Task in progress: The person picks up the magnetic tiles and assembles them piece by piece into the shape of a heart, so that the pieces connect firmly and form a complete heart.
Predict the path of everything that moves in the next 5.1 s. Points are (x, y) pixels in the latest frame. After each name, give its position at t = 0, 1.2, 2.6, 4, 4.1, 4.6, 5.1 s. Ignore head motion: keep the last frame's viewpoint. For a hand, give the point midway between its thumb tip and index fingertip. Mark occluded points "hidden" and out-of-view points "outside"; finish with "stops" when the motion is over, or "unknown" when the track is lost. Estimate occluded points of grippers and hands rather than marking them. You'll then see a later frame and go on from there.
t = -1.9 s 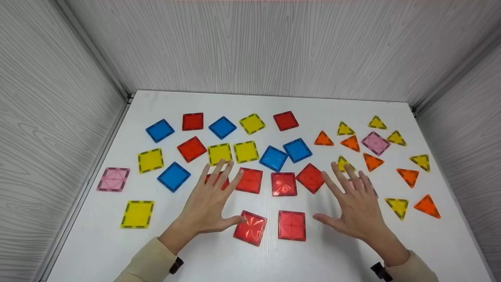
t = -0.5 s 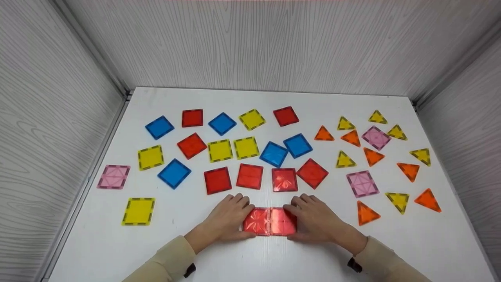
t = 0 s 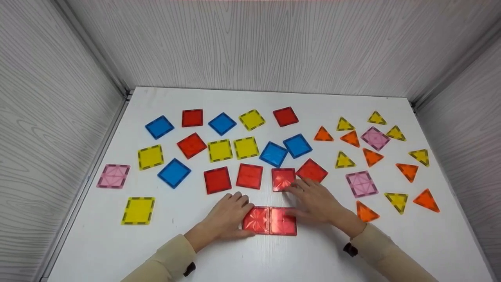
red square tile: (284, 179) (282, 191) stops
red square tile: (250, 176) (250, 176) (257, 190) stops
red square tile: (218, 180) (218, 180) (219, 179) (246, 183) stops
left hand: (251, 216) (247, 186) (224, 180) (245, 173) stops
right hand: (281, 199) (283, 198) (283, 200) (283, 199) (282, 196) (273, 155) (267, 152)

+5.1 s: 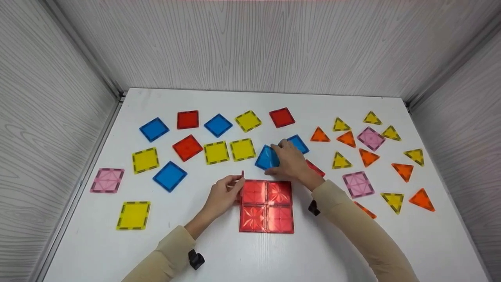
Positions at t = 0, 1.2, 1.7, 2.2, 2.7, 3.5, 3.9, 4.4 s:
red square tile: (253, 219) (253, 219) (246, 211) (244, 202) (244, 199) (245, 197) (246, 196) (248, 189)
red square tile: (280, 219) (280, 219) (268, 228) (256, 227) (252, 224) (250, 223) (251, 222) (246, 215)
red square tile: (279, 193) (279, 193) (283, 205) (280, 213) (277, 215) stops
red square tile: (254, 192) (254, 192) (262, 190) (265, 190) (266, 190) (269, 192) stops
red square tile: (243, 186) (242, 186) (253, 179) (260, 174) (262, 174) (267, 175) (267, 174) (273, 173)
blue square tile: (268, 159) (256, 175) (272, 177) (277, 180) (281, 180) (283, 184) stops
left hand: (241, 175) (243, 184) (249, 176) (250, 172) (252, 168) (256, 169) (242, 189) (247, 182)
right hand: (264, 154) (259, 170) (273, 176) (277, 178) (271, 176) (276, 179) (278, 179) (281, 181)

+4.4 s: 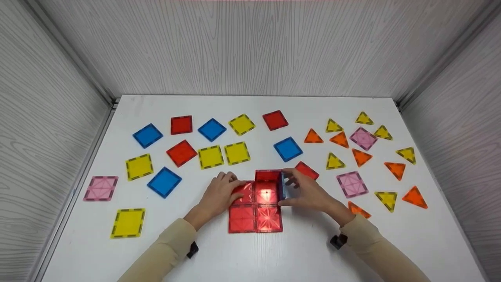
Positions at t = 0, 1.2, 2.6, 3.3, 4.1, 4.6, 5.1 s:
blue square tile: (164, 182) (165, 182) (191, 181) (231, 178) (242, 175) stops
left hand: (242, 186) (167, 181) (186, 176) (224, 170) (233, 167) (173, 187) (134, 210)

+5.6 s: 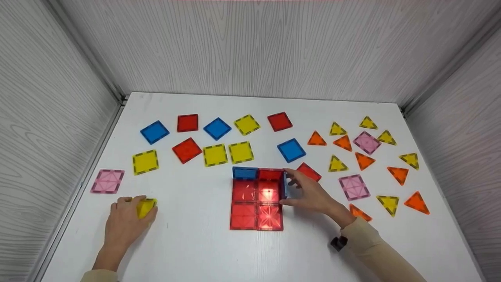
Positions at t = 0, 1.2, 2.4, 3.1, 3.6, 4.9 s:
red square tile: (243, 216) (243, 216) (235, 211) stops
yellow square tile: (143, 208) (224, 184) (231, 178) stops
pink square tile: (107, 182) (107, 182) (107, 182) (107, 182) (109, 181) (172, 176)
left hand: (149, 199) (224, 171) (230, 169) (148, 162) (113, 170) (172, 166)

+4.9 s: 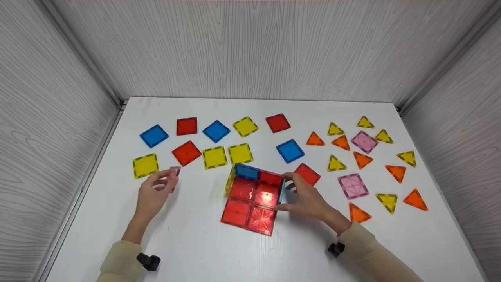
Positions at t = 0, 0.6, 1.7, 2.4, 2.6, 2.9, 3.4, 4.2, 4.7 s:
red square tile: (243, 189) (243, 189) (243, 189) (256, 186) (258, 186) (259, 186) (262, 187) (267, 186) (267, 186)
red square tile: (236, 213) (236, 213) (236, 213) (235, 197) (237, 193) (236, 194) (240, 190) (244, 187) (244, 187)
red square tile: (261, 220) (261, 220) (261, 220) (248, 221) (244, 218) (244, 219) (244, 215) stops
red square tile: (267, 195) (267, 195) (267, 195) (269, 208) stops
red square tile: (271, 179) (271, 179) (271, 179) (282, 195) (282, 197) (282, 197) (283, 198) (284, 202) (284, 202)
blue square tile: (281, 193) (281, 193) (281, 193) (277, 215) (274, 218) (275, 218) (273, 218) stops
blue square tile: (247, 172) (247, 172) (247, 172) (269, 173) (272, 175) (273, 175) (277, 176) (282, 178) (282, 178)
yellow square tile: (230, 180) (230, 180) (230, 180) (251, 170) (255, 169) (256, 169) (262, 169) (268, 169) (268, 169)
pink square tile: (172, 179) (212, 198) (222, 206) (230, 180) (234, 176) (232, 177) (238, 172) (243, 170) (243, 170)
left hand: (172, 169) (210, 187) (222, 198) (222, 175) (224, 169) (219, 173) (223, 166) (193, 160) (158, 158)
right hand: (274, 187) (274, 187) (271, 176) (279, 196) (279, 199) (278, 185) (275, 191) (279, 203) (279, 203)

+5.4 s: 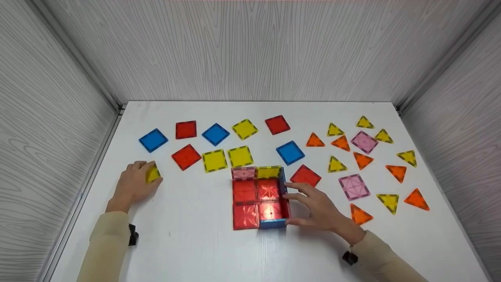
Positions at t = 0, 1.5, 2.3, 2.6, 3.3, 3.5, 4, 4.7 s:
yellow square tile: (150, 173) (220, 189) (233, 185) stops
red square tile: (186, 157) (186, 157) (186, 157) (186, 157) (186, 157) (187, 156) (187, 157) (205, 185)
left hand: (155, 166) (220, 171) (230, 172) (227, 170) (191, 153) (188, 152) (189, 153) (203, 174)

